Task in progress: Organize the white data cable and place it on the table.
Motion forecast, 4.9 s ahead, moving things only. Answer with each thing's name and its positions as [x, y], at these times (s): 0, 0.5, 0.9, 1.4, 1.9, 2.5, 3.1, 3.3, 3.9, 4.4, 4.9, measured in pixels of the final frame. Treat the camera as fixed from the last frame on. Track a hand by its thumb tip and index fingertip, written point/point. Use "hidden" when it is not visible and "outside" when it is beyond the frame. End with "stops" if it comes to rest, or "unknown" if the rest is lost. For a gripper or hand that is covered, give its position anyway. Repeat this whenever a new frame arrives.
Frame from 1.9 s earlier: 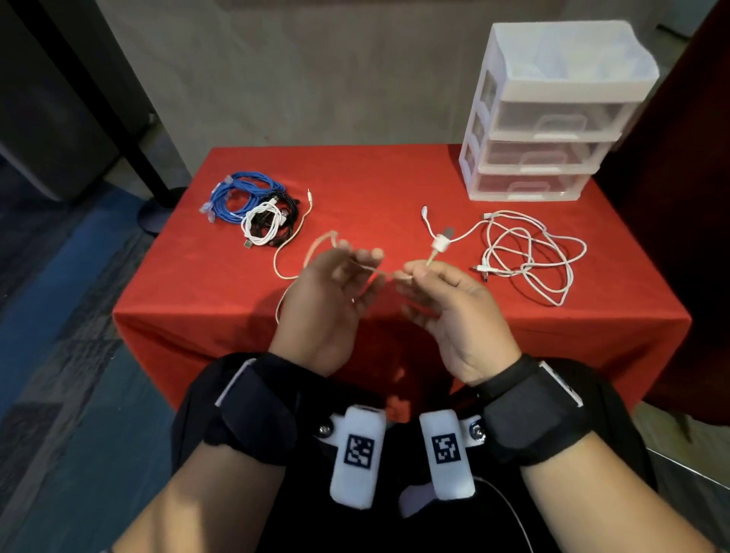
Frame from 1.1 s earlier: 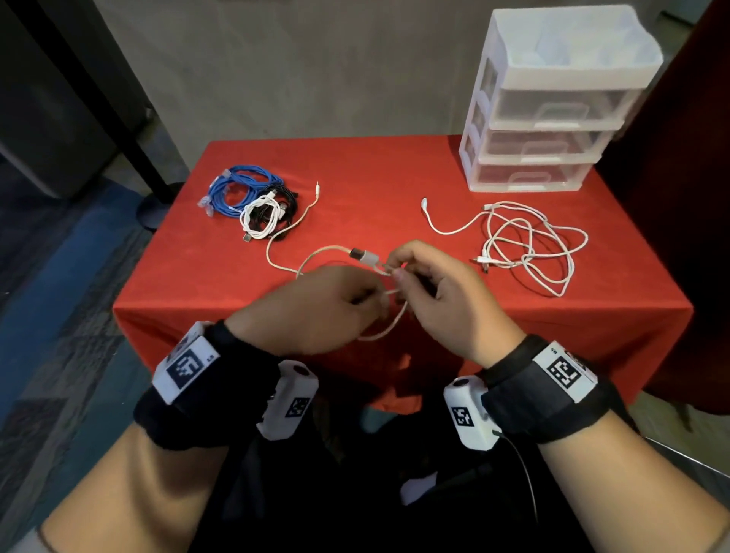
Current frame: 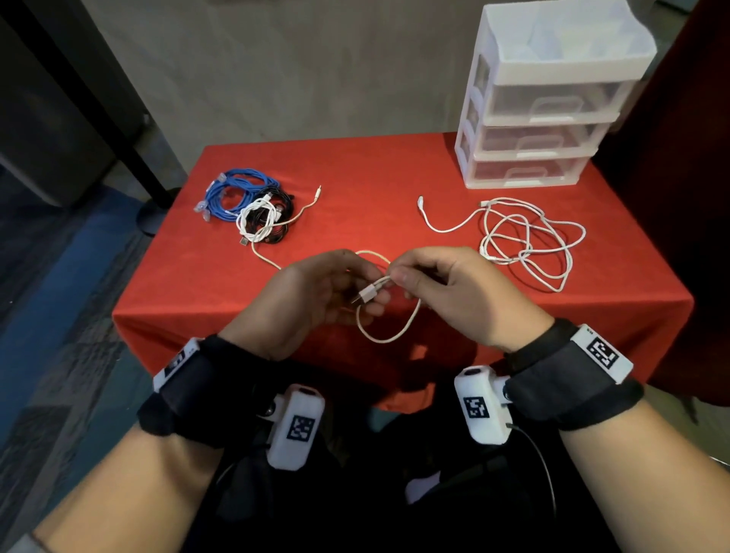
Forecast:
cream-white USB cable: [371, 285] [377, 281] [352, 265] [369, 265] [353, 260] [372, 320] [364, 291] [366, 287] [365, 286] [368, 278] [355, 277]
left hand: [360, 265]/[383, 282] [375, 273]/[376, 311] [323, 247]/[336, 276] [345, 259]/[361, 282] [341, 257]/[362, 269] [377, 305]/[374, 302] [347, 273]/[344, 260] [353, 275]/[359, 306] [337, 265]/[345, 296] [334, 259]/[344, 279] [325, 273]/[332, 281]
right hand: [395, 272]/[391, 285] [396, 294]/[409, 293] [417, 277]/[430, 295] [389, 276]/[387, 297] [378, 303]/[363, 297] [411, 270]/[376, 243] [360, 302]/[380, 321] [371, 284]/[371, 299] [394, 243]/[389, 262] [385, 270]/[378, 294] [399, 265]/[386, 267]

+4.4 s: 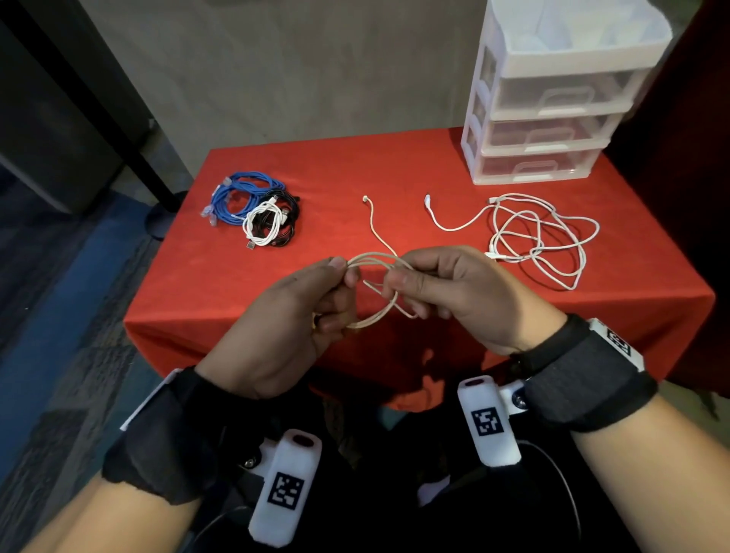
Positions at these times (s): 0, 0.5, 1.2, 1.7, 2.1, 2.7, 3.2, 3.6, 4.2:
cream-white USB cable: [376, 283] [363, 281] [376, 284] [376, 301] [378, 320] [373, 312] [373, 295] [365, 295] [362, 286]
left hand: [341, 264]/[352, 285] [333, 277]/[340, 286] [350, 267]/[369, 288] [360, 278]/[368, 294] [369, 290]/[374, 312] [358, 275]/[365, 308] [345, 267]/[362, 292] [341, 265]/[354, 294] [347, 286]/[351, 288]
right hand: [394, 274]/[388, 298] [408, 268]/[395, 270] [385, 300]/[400, 287] [395, 317]/[396, 315] [404, 266]/[380, 248] [383, 252]/[388, 255] [388, 291]/[395, 318] [391, 295]/[400, 320] [395, 284]/[384, 285]

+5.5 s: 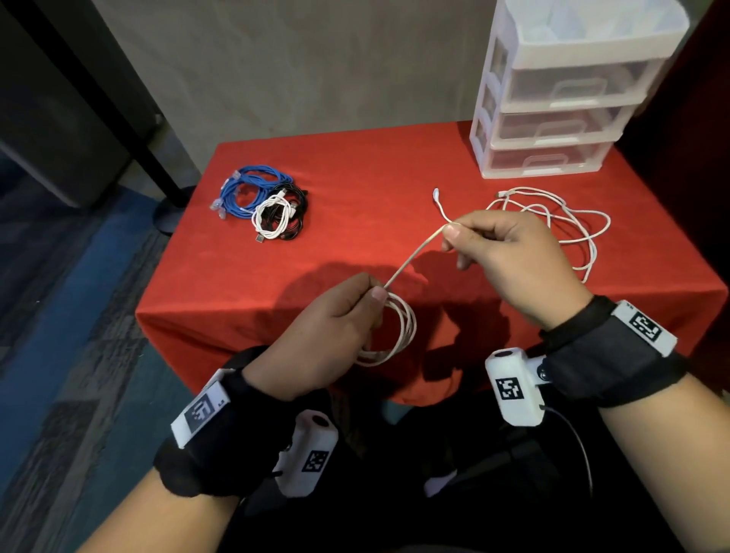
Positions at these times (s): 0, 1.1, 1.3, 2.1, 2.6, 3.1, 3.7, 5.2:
cream-white USB cable: [390, 314] [398, 292] [396, 308] [394, 300] [426, 307] [409, 301] [407, 306] [398, 293]
left hand: [385, 290]/[381, 316] [375, 265]/[390, 297] [377, 275]/[374, 304] [370, 260]/[383, 284] [402, 266]/[420, 292] [389, 255]/[400, 282] [396, 259]/[390, 289] [377, 249]/[388, 277]
right hand: [444, 227]/[443, 250] [412, 275]/[414, 259] [422, 268]/[409, 254] [393, 293]/[400, 300] [417, 296]/[407, 287] [430, 308]/[410, 300] [452, 282]/[472, 306] [392, 314]/[402, 312]

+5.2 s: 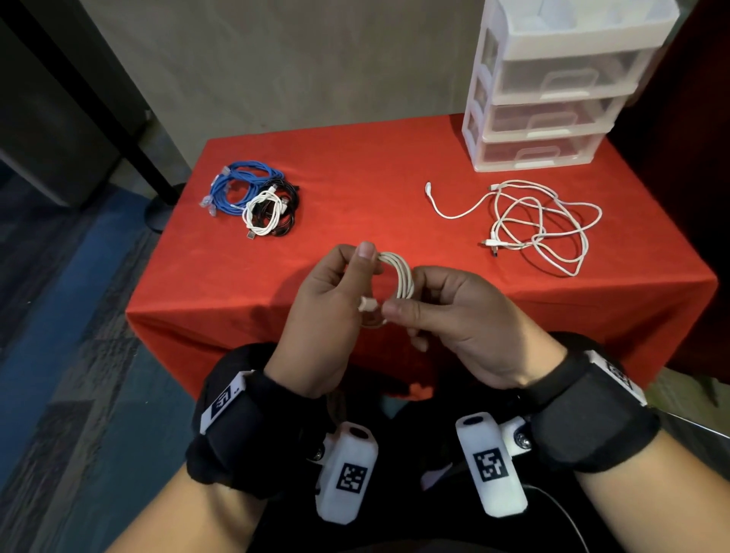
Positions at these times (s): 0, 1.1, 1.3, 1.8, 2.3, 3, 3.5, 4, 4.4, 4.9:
cream-white USB cable: [388, 287] [403, 293] [402, 299] [403, 303] [406, 304] [414, 281] [402, 274] [402, 268] [396, 283] [386, 264]
left hand: [366, 244]/[378, 271] [390, 267]/[387, 278] [384, 271]/[383, 271] [392, 275]/[395, 279] [390, 272]/[396, 283] [387, 250]/[396, 267] [370, 246]/[385, 265] [375, 234]/[380, 258] [372, 240]/[381, 267] [359, 267]/[369, 273]
right hand: [382, 309]/[392, 307] [410, 298]/[395, 298] [404, 310]/[394, 312] [400, 308]/[389, 298] [404, 314]/[401, 317] [395, 305]/[400, 283] [398, 305]/[402, 266] [416, 282]/[417, 279] [409, 277]/[407, 312] [418, 263]/[407, 271]

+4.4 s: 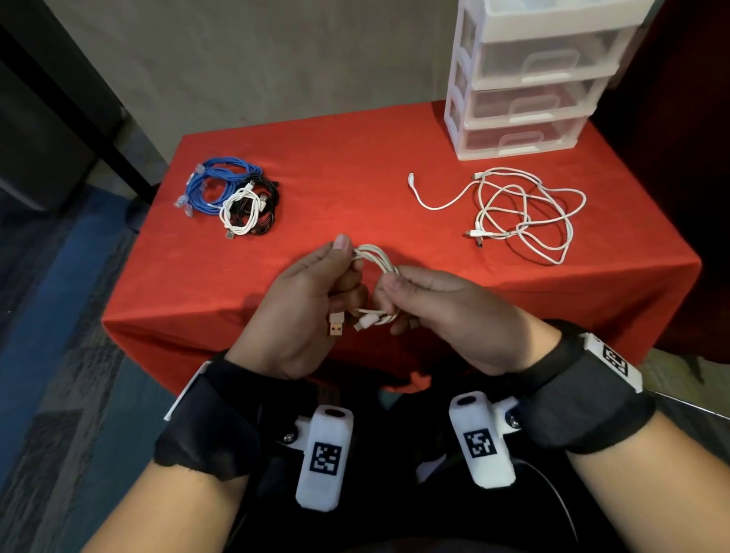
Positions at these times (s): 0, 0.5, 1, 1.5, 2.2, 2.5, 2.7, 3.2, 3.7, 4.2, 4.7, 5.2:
cream-white USB cable: [371, 285] [363, 263] [238, 223] [233, 226] stops
white USB cable: [520, 211] [520, 211] [520, 207] [507, 213] [392, 203] [405, 233] [414, 243] [326, 225] [370, 219] [302, 197] [401, 272] [446, 270]
thin white data cable: [527, 182] [527, 182] [527, 182] [527, 182] [502, 204] [483, 207] [521, 211] [520, 199] [549, 184] stops
left hand: [349, 238]/[359, 266] [338, 265]/[349, 272] [225, 218]/[222, 231] [423, 248]/[430, 229] [225, 198]/[232, 194] [306, 231]/[301, 217] [447, 235]/[439, 230] [309, 159]/[330, 193] [292, 128]/[337, 164] [64, 202]/[93, 210] [323, 229]/[333, 238] [406, 194]/[423, 180]
right hand: [388, 276]/[388, 312] [399, 260]/[389, 268] [477, 244]/[483, 230] [438, 254]/[433, 253] [489, 226]/[488, 230] [470, 208]/[472, 218] [433, 203]/[440, 213] [485, 235]/[473, 205] [398, 258]/[394, 239] [520, 216]/[512, 221] [469, 188]/[457, 188] [404, 184]/[390, 198]

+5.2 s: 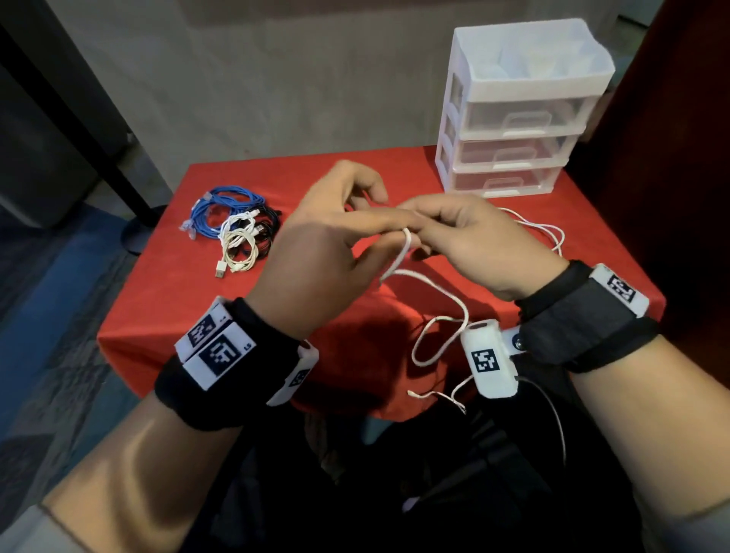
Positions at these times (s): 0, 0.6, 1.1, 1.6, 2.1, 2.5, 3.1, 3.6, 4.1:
white USB cable: [433, 294] [375, 299] [399, 303] [399, 296] [400, 305] [402, 315] [398, 323] [387, 308] [365, 301]
left hand: [401, 228]/[415, 217] [359, 240]/[366, 230] [370, 269]/[377, 262] [366, 277]/[375, 273] [375, 283]/[384, 285] [379, 269]/[392, 298] [374, 277]/[390, 306] [352, 267]/[363, 298] [341, 284]/[360, 294]
right hand: [399, 219]/[386, 231] [385, 293]/[379, 313] [396, 268]/[390, 278] [403, 254]/[397, 268] [399, 270]/[386, 274] [394, 273]/[386, 270] [388, 285]/[376, 278] [414, 248]/[407, 263] [387, 290]/[385, 297]

